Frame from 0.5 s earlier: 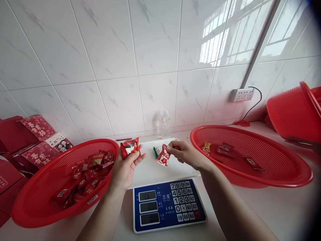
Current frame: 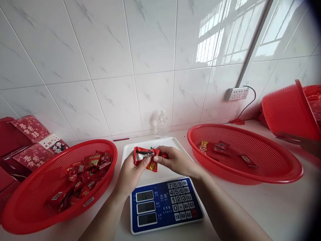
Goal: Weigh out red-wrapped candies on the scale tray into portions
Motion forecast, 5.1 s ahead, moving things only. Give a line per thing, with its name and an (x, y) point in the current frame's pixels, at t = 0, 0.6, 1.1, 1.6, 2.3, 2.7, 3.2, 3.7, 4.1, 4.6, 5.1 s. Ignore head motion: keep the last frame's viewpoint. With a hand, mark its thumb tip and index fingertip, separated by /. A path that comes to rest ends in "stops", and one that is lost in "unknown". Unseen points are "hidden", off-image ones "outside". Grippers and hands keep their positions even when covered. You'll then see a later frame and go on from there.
large red snack packet with gold print: (145, 158) (157, 137) (187, 117) (180, 119) (176, 122) (179, 121) (185, 118) (187, 118) (166, 129) (150, 146) (148, 168)
red square packet with round emblem: hidden hidden hidden hidden hidden (51, 179) (130, 162) (161, 165) stops
left hand: (148, 155)/(148, 150) (134, 150)/(137, 146) (86, 191)/(87, 175) (80, 170)/(80, 166) (78, 186)/(78, 179) (71, 174)/(63, 172) (136, 158)/(134, 155) (172, 169)/(167, 152) (165, 138)/(174, 131) (149, 147)/(148, 146) (152, 169)/(153, 159)
right hand: (153, 156)/(155, 159) (167, 140)/(171, 144) (190, 125)/(193, 126) (185, 128)/(188, 129) (184, 128)/(185, 129) (186, 128)/(187, 129) (195, 126)/(194, 130) (198, 125)/(196, 131) (178, 132)/(177, 139) (161, 147)/(160, 151) (171, 159)/(166, 157)

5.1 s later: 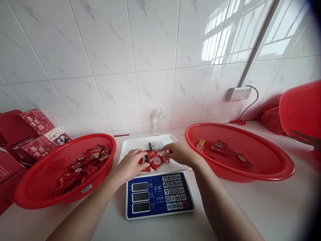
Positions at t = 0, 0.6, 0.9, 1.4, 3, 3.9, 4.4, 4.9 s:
large red snack packet with gold print: (144, 161) (140, 156) stops
red and white patterned candy packet: (166, 156) (167, 149) (164, 150) (157, 151) stops
small red candy with gold lettering: hidden hidden hidden hidden (80, 138) (135, 140) (132, 147) (126, 146)
left hand: (148, 162)/(150, 154) (158, 159)/(155, 150) (149, 154)/(148, 145) (87, 161)/(86, 161) (98, 140)/(91, 140) (142, 136)/(139, 138) (140, 145)/(137, 148) (148, 152)/(151, 144)
right hand: (166, 154)/(162, 152) (167, 148)/(167, 150) (159, 144)/(161, 149) (162, 142)/(162, 139) (166, 140)/(164, 136) (162, 154)/(156, 153) (164, 140)/(160, 138) (131, 165)/(131, 148)

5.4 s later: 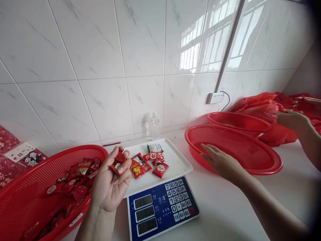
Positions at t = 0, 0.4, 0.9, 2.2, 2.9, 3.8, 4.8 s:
large red snack packet with gold print: (139, 166) (139, 166) (139, 166) (139, 166) (139, 166) (139, 166) (141, 160)
white candy packet with green edge: (155, 148) (155, 148) (155, 148) (155, 148) (155, 151) hidden (219, 156)
red oval plastic basket: (232, 150) (221, 148) (226, 152) stops
small red candy with gold lettering: (120, 158) (121, 161) (115, 161) (121, 163) (120, 163) (122, 164) (127, 160)
small red and white candy: (116, 167) (116, 171) (112, 170) (116, 172) (114, 172) (117, 174) (124, 168)
right hand: (201, 152)/(199, 145) (186, 150)/(183, 145) (160, 172)/(150, 169) (197, 134)/(199, 139) (153, 162)/(151, 148) (179, 142)/(177, 134) (142, 158)/(138, 156)

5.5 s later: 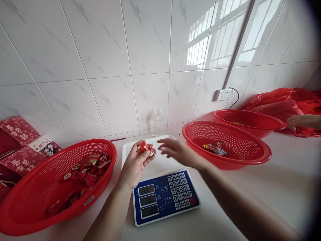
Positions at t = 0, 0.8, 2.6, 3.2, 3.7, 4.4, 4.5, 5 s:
small red candy with gold lettering: (144, 147) (151, 158) (154, 157) stops
small red and white candy: (151, 151) hidden (163, 151) stops
pink candy packet: hidden hidden hidden hidden (99, 158) (128, 144) (141, 147) (141, 145)
red packet with white dots: hidden hidden hidden hidden hidden (133, 138) (145, 142) (150, 144)
red square packet with round emblem: hidden hidden hidden hidden hidden (132, 161) (144, 165) (144, 165)
small bright red packet with gold mark: hidden hidden hidden hidden hidden (143, 148) (152, 152) (169, 143)
left hand: (149, 149)/(146, 143) (150, 161)/(155, 157) unknown
right hand: (162, 148)/(158, 142) (156, 161)/(149, 156) (164, 157)/(157, 148) (163, 158)/(158, 149) (164, 159)/(157, 149) (155, 156)/(150, 143) (156, 153)/(152, 148) (166, 138)/(166, 139)

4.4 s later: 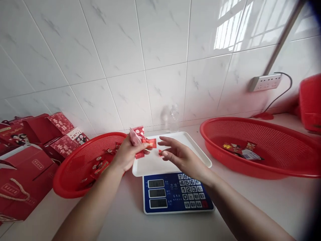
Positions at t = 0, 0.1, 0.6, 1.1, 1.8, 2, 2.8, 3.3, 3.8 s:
pink candy packet: (134, 138) (147, 142) (146, 140) (144, 141) (162, 151) (169, 135) (154, 145) stops
red packet with white dots: (139, 133) (151, 137) (156, 140) (176, 141) (175, 148) stops
red square packet with round emblem: (140, 154) (152, 159) (152, 159) (148, 158) (150, 152) (151, 151) (158, 155) (164, 158) (166, 158)
small bright red packet with gold mark: (151, 143) (161, 147) (180, 140) (187, 149) (180, 162) (180, 163) (181, 164) (183, 168) (192, 164)
left hand: (149, 143)/(145, 139) (162, 148)/(156, 142) (158, 148)/(161, 152) (156, 146)/(154, 143) (160, 157)/(159, 143) (158, 152)/(153, 136) (165, 158)/(161, 136) (169, 164)/(168, 142) (170, 165)/(171, 154)
right hand: (162, 151)/(158, 139) (163, 149)/(161, 143) (177, 134)/(176, 136) (177, 137)/(179, 141) (169, 148)/(173, 153) (177, 139)/(177, 142) (168, 152)/(172, 157) (170, 155)/(172, 160) (180, 153)/(177, 151)

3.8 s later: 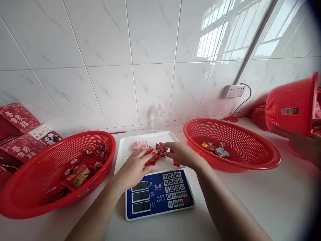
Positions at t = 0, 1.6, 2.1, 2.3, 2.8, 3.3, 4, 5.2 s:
small bright red packet with gold mark: (176, 163) (179, 152) (177, 151) (177, 152) (177, 152) (176, 154) (163, 172) (174, 154)
dark red candy packet: hidden hidden hidden hidden hidden hidden (123, 135) (131, 140)
red packet with nut picture: hidden hidden hidden hidden hidden hidden (118, 155) (131, 163)
slim orange-red candy packet: hidden hidden hidden hidden hidden hidden (132, 141) (165, 136)
left hand: (155, 166)/(156, 154) (110, 164)/(112, 153) (110, 157)/(111, 149) (115, 161)/(116, 151) (107, 149)/(106, 149) (103, 138)/(100, 135) (124, 137)/(124, 136) (137, 143)/(137, 139)
right hand: (165, 153)/(162, 151) (172, 136)/(171, 137) (171, 136)/(170, 137) (170, 137)/(169, 138) (171, 136)/(170, 138) (168, 139)/(167, 140) (149, 156)/(147, 150) (165, 138)/(166, 140)

